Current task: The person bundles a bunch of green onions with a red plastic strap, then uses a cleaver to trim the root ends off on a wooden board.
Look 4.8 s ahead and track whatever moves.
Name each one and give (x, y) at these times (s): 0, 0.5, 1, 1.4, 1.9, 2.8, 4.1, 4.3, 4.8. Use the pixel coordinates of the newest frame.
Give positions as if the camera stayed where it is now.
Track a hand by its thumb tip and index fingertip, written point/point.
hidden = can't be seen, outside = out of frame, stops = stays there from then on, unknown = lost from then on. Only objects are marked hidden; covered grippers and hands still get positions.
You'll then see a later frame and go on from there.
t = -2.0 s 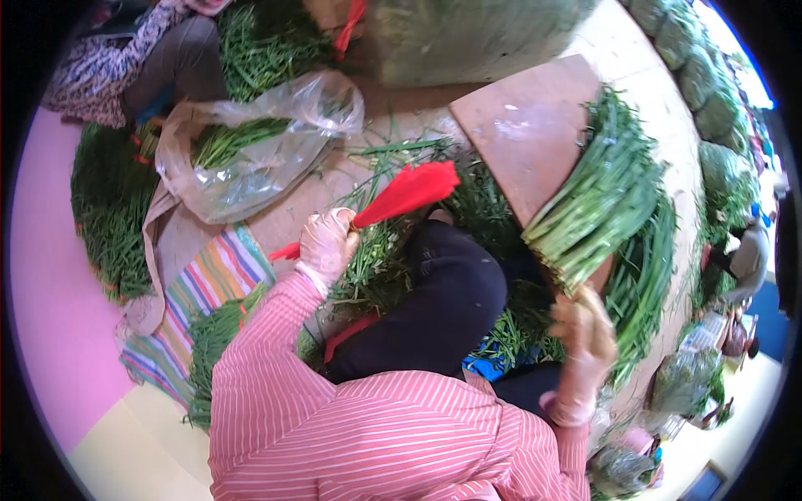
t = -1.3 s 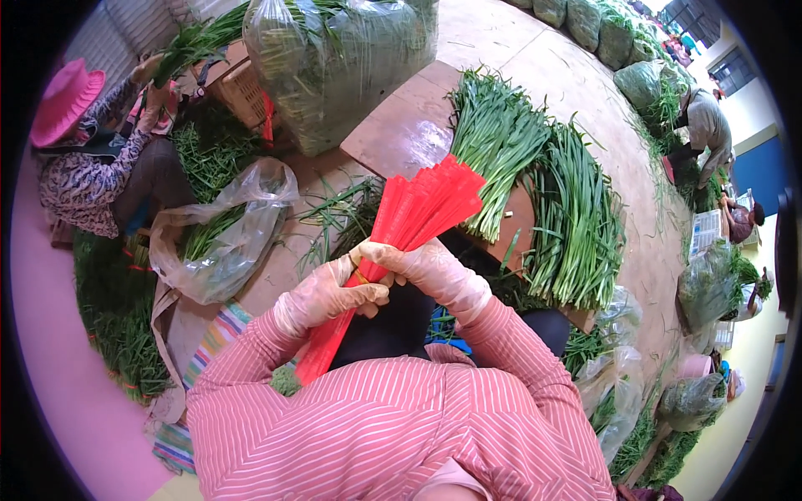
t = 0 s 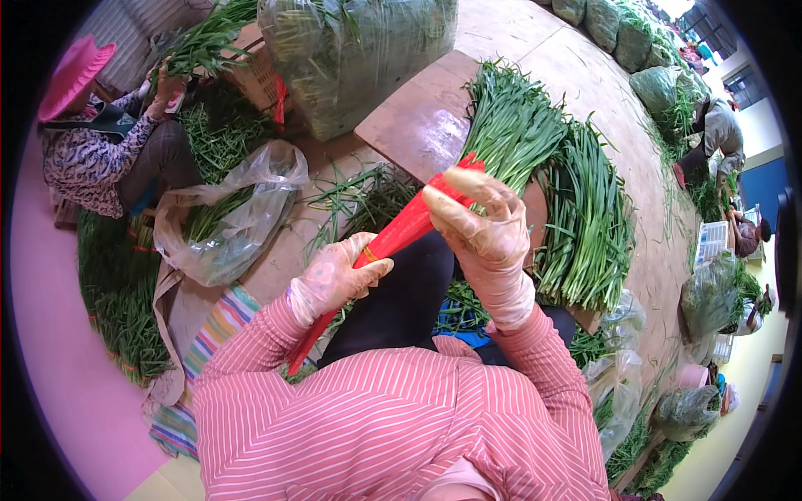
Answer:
bundle of red plastic straps: (378, 249) (302, 280) (299, 269) stops
single red plastic strap: hidden (461, 181) (447, 234) (460, 252) (440, 177) (423, 170) (453, 153) stops
bunch of green onions: (511, 135) (511, 135) (511, 135) (511, 135) (511, 135) (511, 135) (518, 171) (524, 152) (516, 100)
left hand: (392, 266)/(385, 254) (298, 259)/(296, 241) (481, 207)/(475, 210) (497, 222)/(487, 229) (433, 131)/(437, 138) (429, 141)/(431, 123) (513, 172)/(513, 189) (528, 156)/(523, 155) (495, 148)/(507, 135)
right hand: (445, 213)/(435, 193) (566, 164)/(558, 157) (530, 184)/(525, 179) (538, 185)/(540, 183) (445, 246)/(432, 254) (487, 250)/(477, 254) (510, 187)/(494, 186) (514, 173)/(519, 158) (496, 158)/(506, 138)

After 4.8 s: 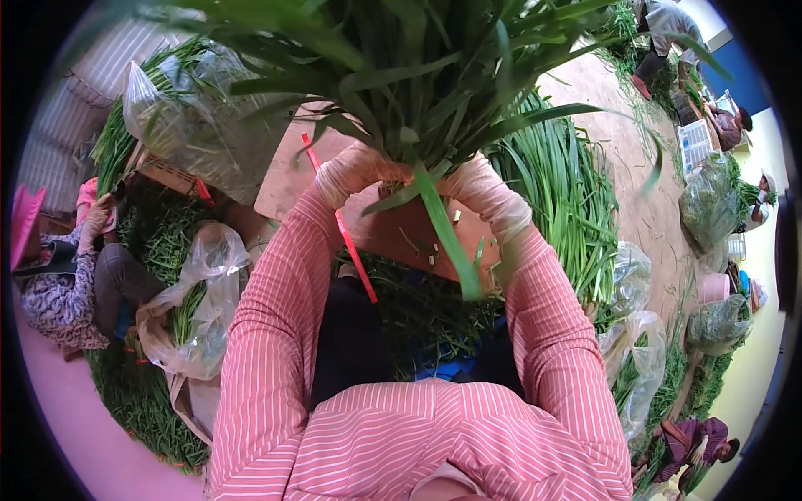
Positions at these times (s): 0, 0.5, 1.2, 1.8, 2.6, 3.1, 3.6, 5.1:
single red plastic strap: (340, 220) (340, 220) (340, 220) (340, 220) (366, 241) (375, 248) (378, 255) (346, 222)
bunch of green onions: (407, 100) (410, 92) (391, 163) (383, 163) (383, 167) (387, 174) (402, 180) (391, 169)
left hand: (403, 172)/(415, 146) (377, 123)/(395, 113) (363, 174)/(362, 182) (347, 226)/(342, 140) (344, 218)/(339, 140) (351, 229)/(340, 154) (371, 256)/(340, 174) (313, 202)/(301, 197)
right hand: (407, 187)/(412, 155) (359, 137)/(356, 118) (341, 182)/(343, 192) (352, 186)/(356, 225) (397, 257)/(390, 241) (374, 243)/(366, 236) (381, 253)/(379, 242) (372, 229)/(361, 211)

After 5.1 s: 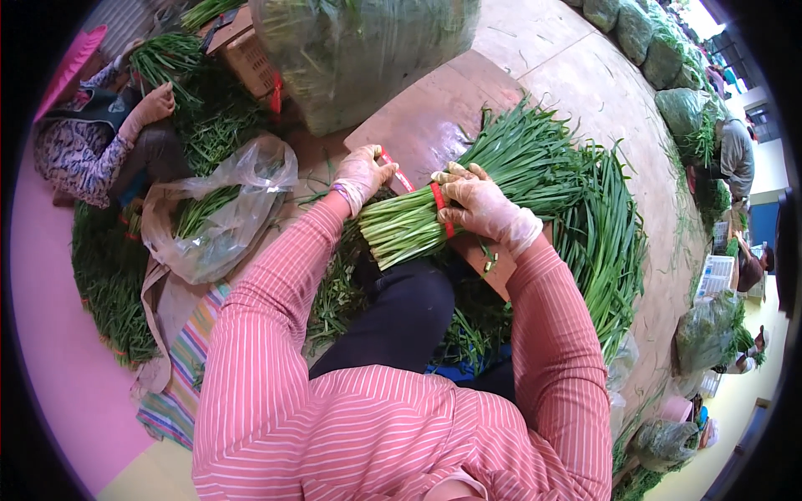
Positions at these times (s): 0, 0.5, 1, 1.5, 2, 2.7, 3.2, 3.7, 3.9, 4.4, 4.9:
single red plastic strap: (439, 200) (429, 205) (436, 207) (440, 196) (435, 205) (491, 165) (521, 197) (477, 217) (474, 220) (485, 216) (389, 35)
bunch of green onions: (489, 175) (493, 179) (491, 178) (503, 180) (501, 181) (493, 138) (448, 146) (431, 167) (432, 163) (441, 162) (397, 51)
left hand: (395, 168)/(382, 158) (388, 156)/(377, 149) (426, 162)/(421, 169) (438, 195)/(438, 190) (432, 204)/(433, 198) (466, 149)/(466, 147) (514, 193)/(524, 191) (493, 201)/(495, 199) (494, 201)/(494, 196) (505, 194)/(503, 191) (290, 19)/outside
right hand: (444, 218)/(439, 197) (437, 224)/(431, 205) (440, 225)/(438, 208) (442, 218)/(441, 205) (428, 210)/(424, 202) (454, 206)/(489, 179) (532, 238)/(539, 201) (474, 249)/(509, 189) (476, 245)/(510, 189) (492, 248)/(512, 193) (511, 207)/(536, 190)

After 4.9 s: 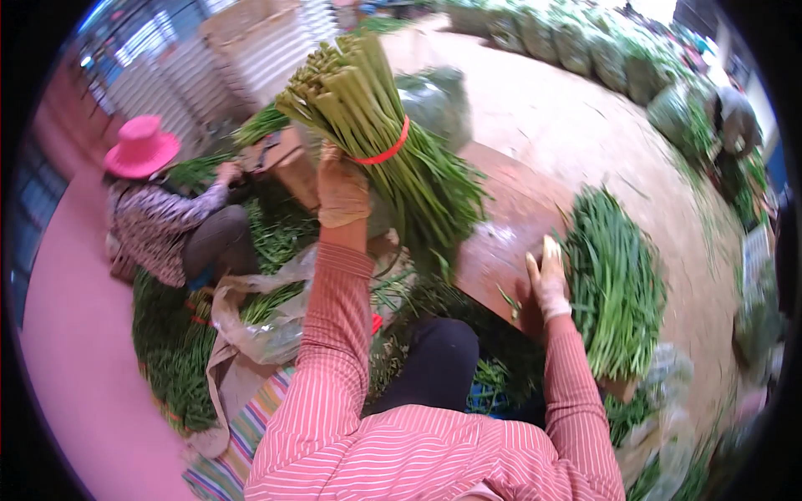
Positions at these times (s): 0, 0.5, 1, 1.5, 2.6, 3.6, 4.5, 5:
single red plastic strap: (390, 152) (343, 135) (505, 243) (502, 256) (501, 256) (506, 252) (498, 259) (505, 258)
bunch of green onions: (399, 160) (348, 146) (463, 223) (454, 229) (456, 220) (461, 221) stops
left hand: (328, 148)/(337, 130) (288, 121)/(303, 101) (510, 240)/(513, 240) (510, 257)/(512, 250) (502, 250)/(505, 245) (505, 262)/(512, 256) (496, 254)/(489, 252) (504, 257)/(484, 264)
right hand: (524, 258)/(541, 238) (518, 314)/(519, 298) (562, 259)/(564, 244) (515, 254)/(513, 252) (518, 249)/(518, 253) (513, 247)/(514, 250) (512, 251)/(516, 252) (504, 248)/(496, 240)

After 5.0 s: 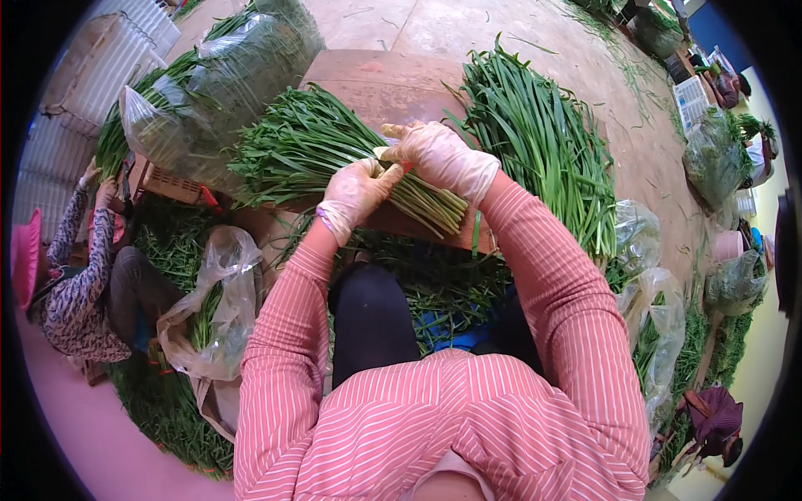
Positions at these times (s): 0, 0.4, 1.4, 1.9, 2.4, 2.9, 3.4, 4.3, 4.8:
single red plastic strap: (403, 169) (403, 166) (400, 164) (395, 170) (390, 176) (385, 182) (360, 150) (383, 170) (378, 176)
bunch of green onions: (336, 153) (340, 151) (336, 150) (329, 151) (337, 154) (338, 156) (346, 154) (372, 163) (330, 155)
cleaver: hidden hidden hidden hidden hidden hidden (571, 307) (561, 334) (628, 251)
left hand: (402, 169)/(382, 185) (409, 172)/(395, 183) (396, 169)/(376, 172) (388, 159)/(397, 152) (408, 166)/(398, 166) (380, 167)/(373, 170) (353, 159)/(347, 158) (369, 192)/(397, 132) (380, 189)/(408, 130)
right hand: (397, 158)/(385, 151) (414, 162)/(408, 158) (408, 154)/(398, 148) (378, 192)/(389, 190) (404, 160)/(388, 153) (390, 151)/(397, 149) (596, 348)/(594, 347) (550, 356)/(548, 361) (589, 312)/(601, 293)

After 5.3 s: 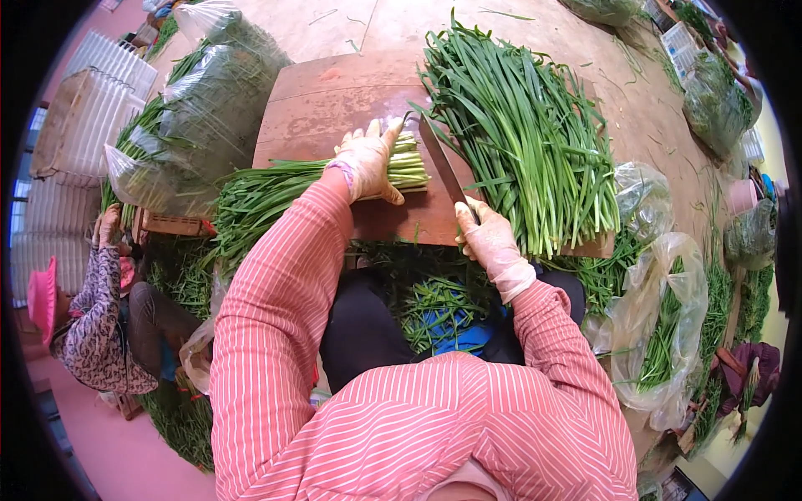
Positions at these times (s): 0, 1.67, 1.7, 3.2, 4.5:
cleaver: (442, 167) (405, 178) (405, 177) (415, 150) (411, 175)
left hand: (395, 198)/(398, 119) (400, 204)/(377, 135) (400, 203)/(378, 135) (396, 189)/(386, 139) (401, 187)/(386, 156)
right hand: (457, 208)/(460, 203) (428, 219)/(433, 210) (428, 216)/(432, 215) (435, 208)/(437, 198) (423, 210)/(429, 205)

